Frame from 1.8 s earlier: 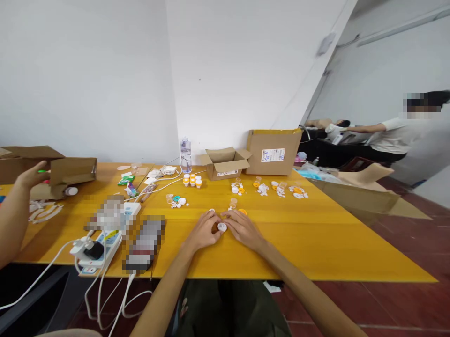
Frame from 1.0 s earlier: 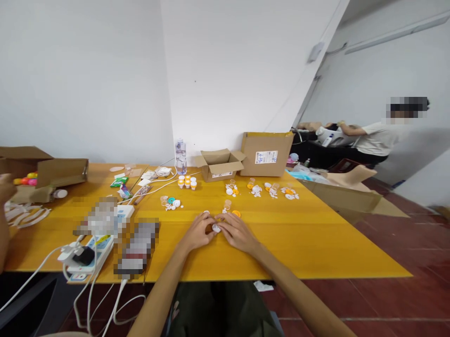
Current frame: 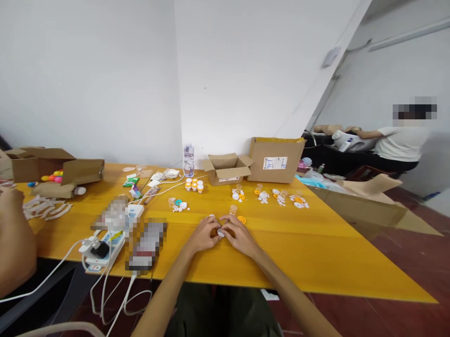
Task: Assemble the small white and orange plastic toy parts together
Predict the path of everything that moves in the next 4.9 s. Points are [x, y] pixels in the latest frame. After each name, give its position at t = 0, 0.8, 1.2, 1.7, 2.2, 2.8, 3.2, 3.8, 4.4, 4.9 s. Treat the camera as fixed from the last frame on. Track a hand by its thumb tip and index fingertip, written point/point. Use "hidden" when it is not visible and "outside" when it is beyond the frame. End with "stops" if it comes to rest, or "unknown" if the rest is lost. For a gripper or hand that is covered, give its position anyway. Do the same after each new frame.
right hand: [222, 230]/[219, 234] [222, 229]/[220, 233] [222, 230]/[221, 234] [222, 231]/[221, 235] [223, 230]/[220, 234] [224, 231]/[221, 235] [225, 229]/[223, 234] [235, 220]/[232, 224] [232, 225]/[228, 223] [239, 222]/[235, 217]

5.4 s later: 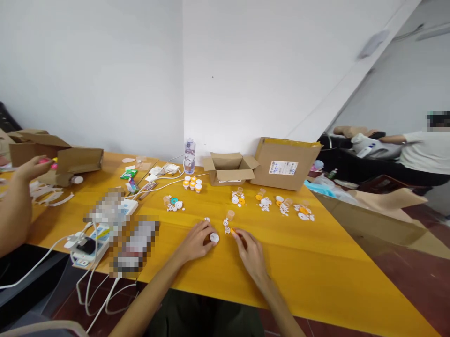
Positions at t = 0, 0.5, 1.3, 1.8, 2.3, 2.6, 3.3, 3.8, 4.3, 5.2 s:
round orange toy cap: [233, 231] [226, 232] [216, 236] stops
right hand: [234, 235]/[229, 234] [229, 230]/[225, 237] [216, 238]/[212, 238] [216, 238]/[211, 239] [216, 238]/[212, 238] [217, 237]/[212, 237] stops

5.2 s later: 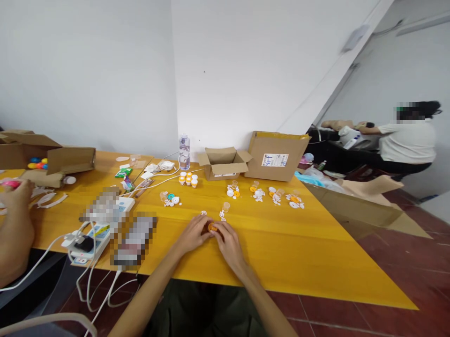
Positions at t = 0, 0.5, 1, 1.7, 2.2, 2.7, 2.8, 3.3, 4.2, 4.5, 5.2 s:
left hand: [214, 233]/[215, 226] [213, 234]/[215, 225] [213, 235]/[215, 226] [215, 235]/[215, 228] [215, 235]/[216, 228] [216, 235]/[216, 228] [216, 235]/[216, 228] [216, 236]/[215, 229] [212, 233]/[213, 231] [210, 233]/[212, 230] [200, 222]/[204, 215]
right hand: [214, 230]/[206, 228] [220, 222]/[216, 229] [219, 222]/[216, 230] [212, 230]/[209, 234] [212, 230]/[209, 234] [212, 230]/[210, 233] [212, 230]/[210, 233] [214, 228]/[211, 231] [219, 226]/[214, 228] [223, 225]/[218, 225] [223, 224]/[217, 220]

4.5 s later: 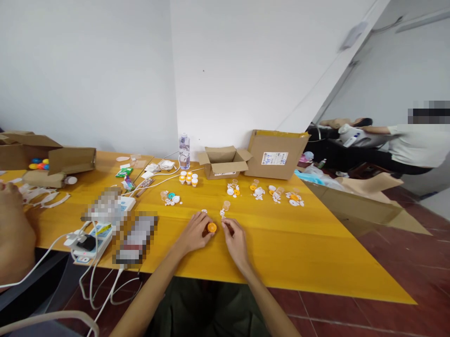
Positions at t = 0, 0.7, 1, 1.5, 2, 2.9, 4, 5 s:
small white plastic housing: [204, 212] [204, 211] [204, 212] [211, 207] [210, 205] [209, 202] stops
left hand: [211, 232]/[213, 229] [201, 220]/[205, 214] [202, 218]/[206, 211] [209, 208]/[212, 211] [212, 205]/[215, 208] [211, 201]/[213, 204] [209, 197]/[210, 197] [212, 199]/[211, 201]
right hand: [224, 223]/[219, 223] [224, 222]/[218, 219] [221, 222]/[216, 219] [220, 221]/[216, 218] [215, 232]/[211, 224] [209, 227]/[207, 219] [221, 221]/[216, 219] [224, 216]/[216, 215]

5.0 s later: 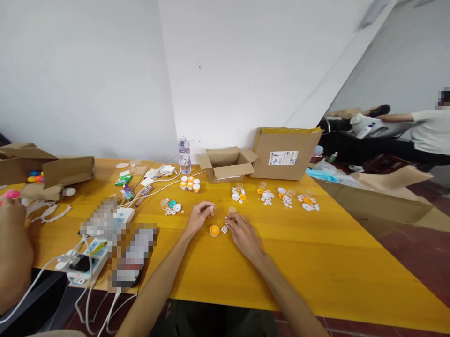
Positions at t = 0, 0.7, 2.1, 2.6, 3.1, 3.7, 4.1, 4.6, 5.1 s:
right hand: [229, 225]/[221, 224] [223, 218]/[214, 215] [216, 209]/[213, 208] [217, 208]/[214, 208] [216, 209]/[212, 208] stops

